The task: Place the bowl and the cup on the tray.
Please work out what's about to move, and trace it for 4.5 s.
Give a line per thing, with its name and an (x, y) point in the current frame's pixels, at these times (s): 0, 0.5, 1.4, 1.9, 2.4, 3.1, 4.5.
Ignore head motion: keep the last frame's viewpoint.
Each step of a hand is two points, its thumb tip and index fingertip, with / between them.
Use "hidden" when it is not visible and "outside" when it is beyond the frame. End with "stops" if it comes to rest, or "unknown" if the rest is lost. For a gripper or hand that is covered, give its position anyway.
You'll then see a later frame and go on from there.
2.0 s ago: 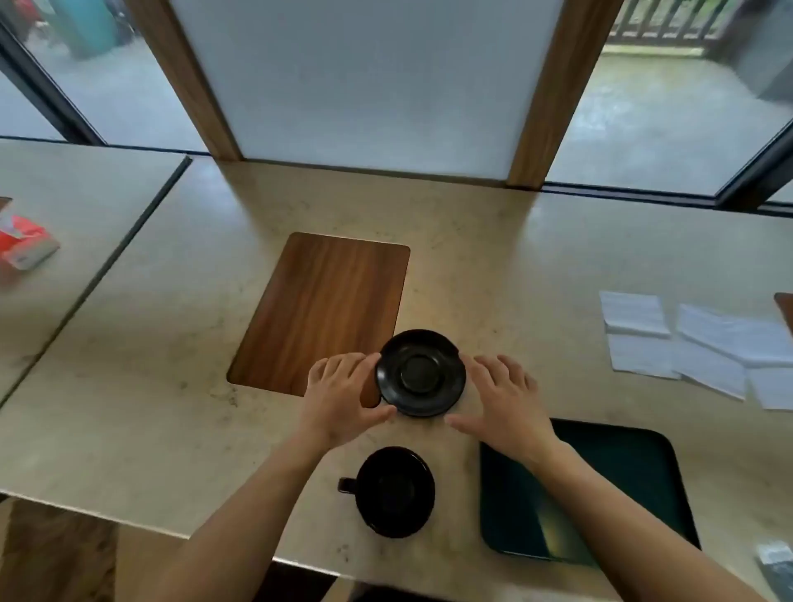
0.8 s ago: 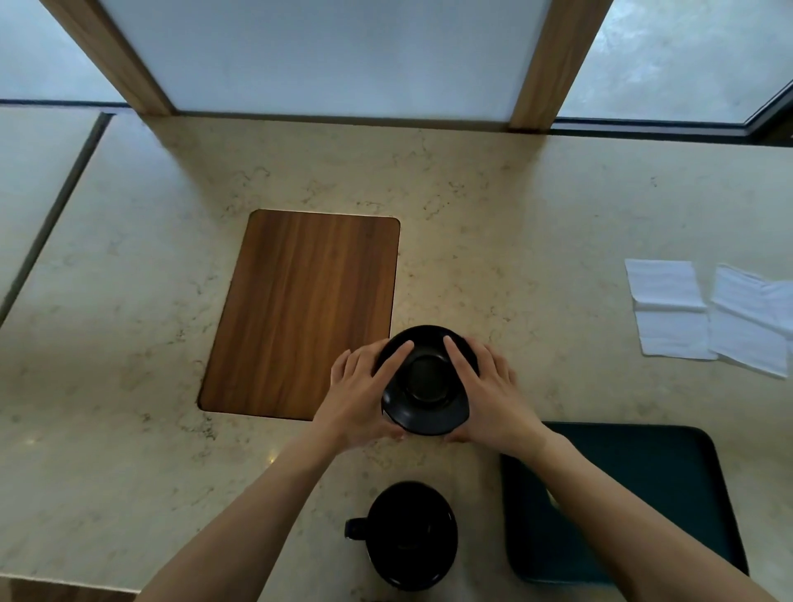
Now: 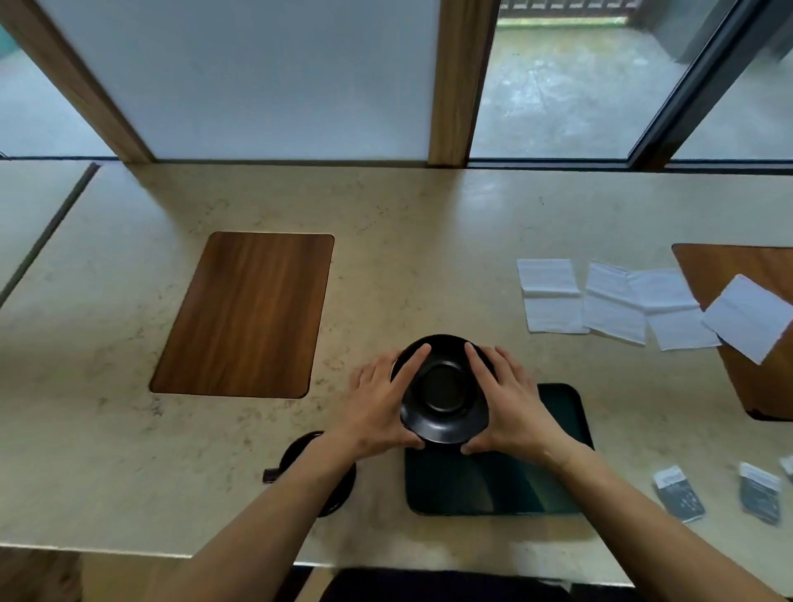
black saucer: (442, 389) (458, 442) (453, 442) (449, 440) (449, 444) (452, 451) (452, 451)
black cup: (316, 473) (316, 473) (316, 473) (316, 473) (316, 473) (317, 472) (358, 448)
left hand: (427, 444)/(422, 344) (445, 499)/(437, 399) (439, 495)/(422, 401) (432, 493)/(423, 398) (433, 497)/(424, 402) (307, 505)/(304, 423) (311, 450)/(315, 436)
right hand: (457, 449)/(471, 339) (475, 500)/(488, 390) (471, 501)/(483, 393) (469, 501)/(472, 395) (469, 505)/(468, 403) (349, 511)/(359, 422) (349, 494)/(372, 405)

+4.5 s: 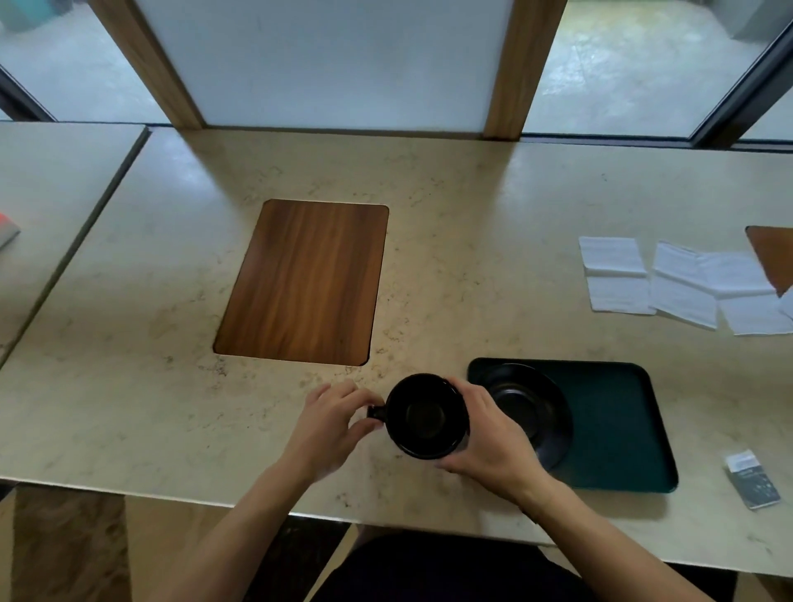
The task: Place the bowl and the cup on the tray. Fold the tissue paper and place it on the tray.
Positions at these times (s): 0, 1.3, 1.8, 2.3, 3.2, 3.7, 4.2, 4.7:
black cup: (426, 416) (520, 408) (522, 411) (522, 411) (503, 429) stops
left hand: (383, 415)/(386, 402) (479, 407)/(481, 393) (481, 408)/(482, 393) (480, 408)/(482, 392) (609, 365)/(591, 347) (655, 311)/(639, 298) (601, 279)/(598, 265) (596, 277)/(592, 268)
right hand: (428, 458)/(448, 373) (541, 455)/(550, 368) (546, 459)/(551, 371) (541, 461)/(549, 372) (671, 383)/(667, 333) (715, 320)/(706, 299) (649, 282)/(646, 269) (628, 275)/(631, 272)

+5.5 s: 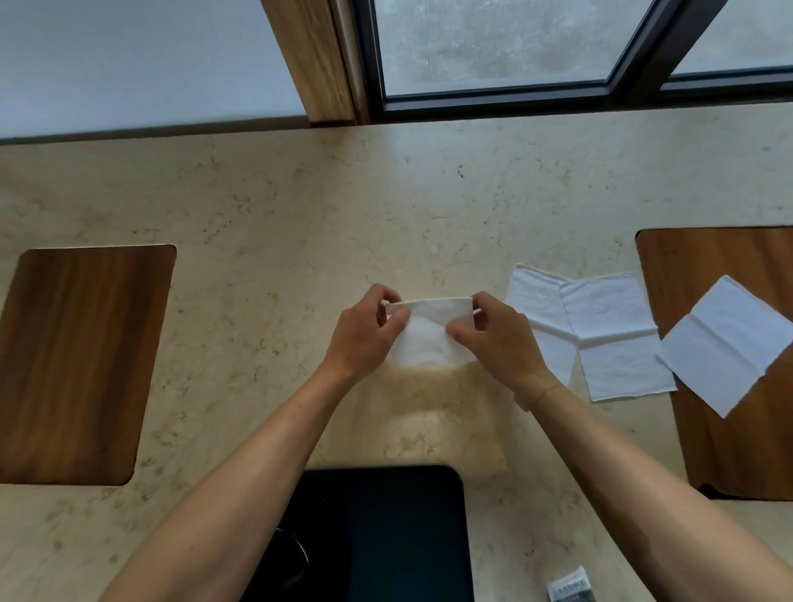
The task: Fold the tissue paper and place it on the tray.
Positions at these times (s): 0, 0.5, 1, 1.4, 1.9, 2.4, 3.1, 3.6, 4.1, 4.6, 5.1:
white tissue: (430, 331) (414, 346) (415, 347) (412, 351) (412, 351) (412, 351) (412, 351) (412, 351) hidden hidden hidden
white tissue: (543, 323) (543, 323) (543, 323) (543, 323) (538, 328) (537, 336) (458, 344) (410, 353) (414, 348) stops
left hand: (403, 308)/(397, 308) (391, 323)/(388, 309) (391, 328)/(387, 302) (465, 323)/(467, 303) (509, 319)/(513, 310) (517, 310)/(515, 307) (430, 324)/(424, 320) (376, 353)/(373, 356) (383, 346)/(379, 348) (384, 346)/(378, 349) (383, 351)/(373, 338)
right hand: (451, 323)/(463, 321) (444, 337)/(449, 319) (442, 338)/(452, 313) (535, 328)/(545, 303) (554, 336)/(559, 328) (554, 342)/(564, 332) (478, 336)/(478, 339) (434, 343)/(442, 339) (446, 336)/(449, 340) (446, 334)/(452, 336) (448, 337)/(463, 323)

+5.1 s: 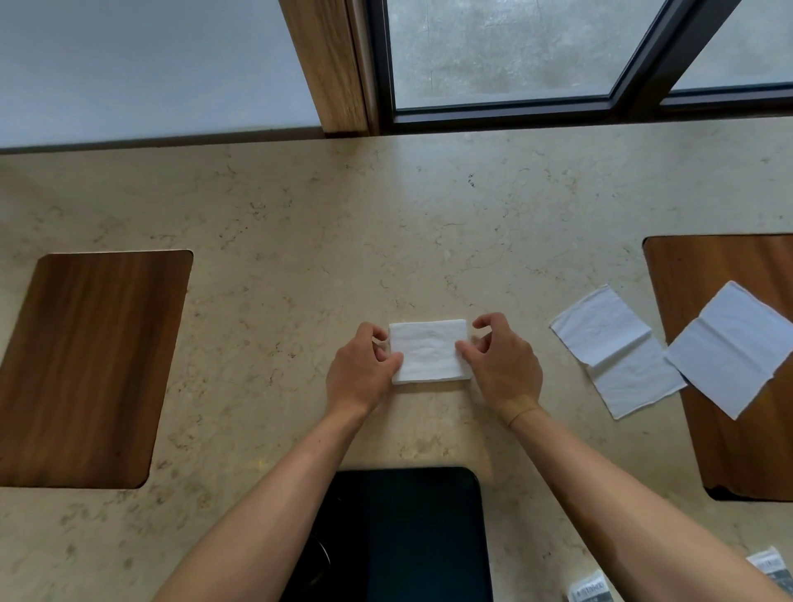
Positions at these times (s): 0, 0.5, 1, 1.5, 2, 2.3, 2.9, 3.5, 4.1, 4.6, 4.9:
white tissue: (617, 351) (617, 351) (617, 351) (612, 350) (615, 355) (605, 352) (506, 348) (429, 348) stops
left hand: (398, 354)/(388, 341) (446, 351)/(440, 342) (567, 362)/(559, 345) (599, 362)/(586, 350) (592, 347)/(589, 347) (569, 327)/(565, 327) (467, 346)/(465, 347) (395, 345)/(394, 349) stops
right hand: (462, 340)/(476, 326) (515, 340)/(525, 329) (627, 355)/(630, 335) (625, 349)/(630, 330) (625, 341)/(631, 336) (622, 339)/(628, 333) (526, 337)/(528, 335) (460, 338)/(461, 338) (460, 342)/(465, 329) (460, 347)/(470, 327) (459, 348)/(470, 324)

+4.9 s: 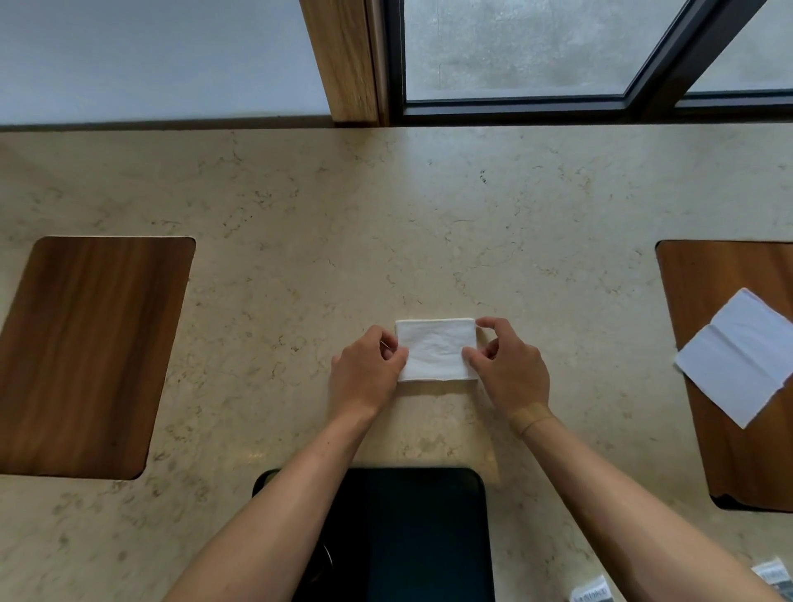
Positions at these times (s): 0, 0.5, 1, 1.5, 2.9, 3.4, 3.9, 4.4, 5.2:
white tissue: (740, 356) (740, 356) (740, 356) (740, 356) (763, 362) (667, 360) (493, 352) (440, 347) (436, 351)
left hand: (405, 346)/(397, 350) (423, 350)/(418, 342) (579, 362)/(579, 347) (733, 356)/(737, 339) (747, 329)/(750, 326) (627, 344)/(622, 337) (451, 344)/(451, 343) (400, 341)/(397, 338) (399, 344)/(398, 334)
right hand: (467, 347)/(479, 323) (494, 357)/(509, 333) (664, 395)/(679, 375) outside (783, 366)/(785, 358) (708, 349)/(703, 348) (532, 355)/(528, 360) (475, 340)/(477, 339) (464, 342)/(471, 334)

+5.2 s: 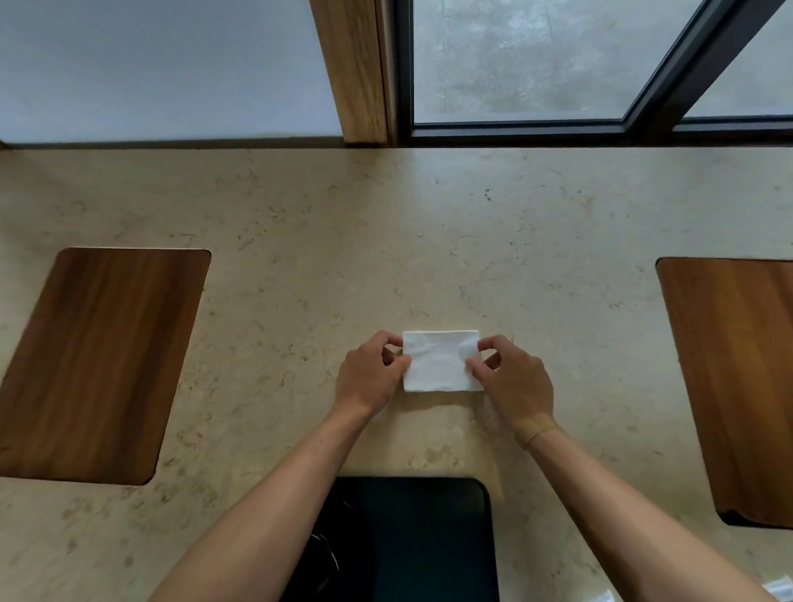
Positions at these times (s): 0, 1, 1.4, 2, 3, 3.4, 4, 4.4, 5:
white tissue: (442, 361) (444, 361) (445, 362) (444, 364) (446, 405) (439, 471) (434, 530) stops
left hand: (406, 354)/(405, 344) (410, 354)/(397, 331) (412, 348)/(404, 327) (412, 348)/(407, 340) (412, 381)/(406, 379) (403, 443)/(397, 429) (395, 505)/(397, 441) (387, 503)/(402, 439) (394, 496)/(404, 435)
right hand: (469, 353)/(476, 346) (472, 357)/(487, 334) (466, 354)/(479, 325) (468, 354)/(475, 339) (478, 382)/(485, 384) (475, 448)/(481, 442) (466, 513)/(477, 487) (463, 517)/(480, 464) (464, 509)/(481, 457)

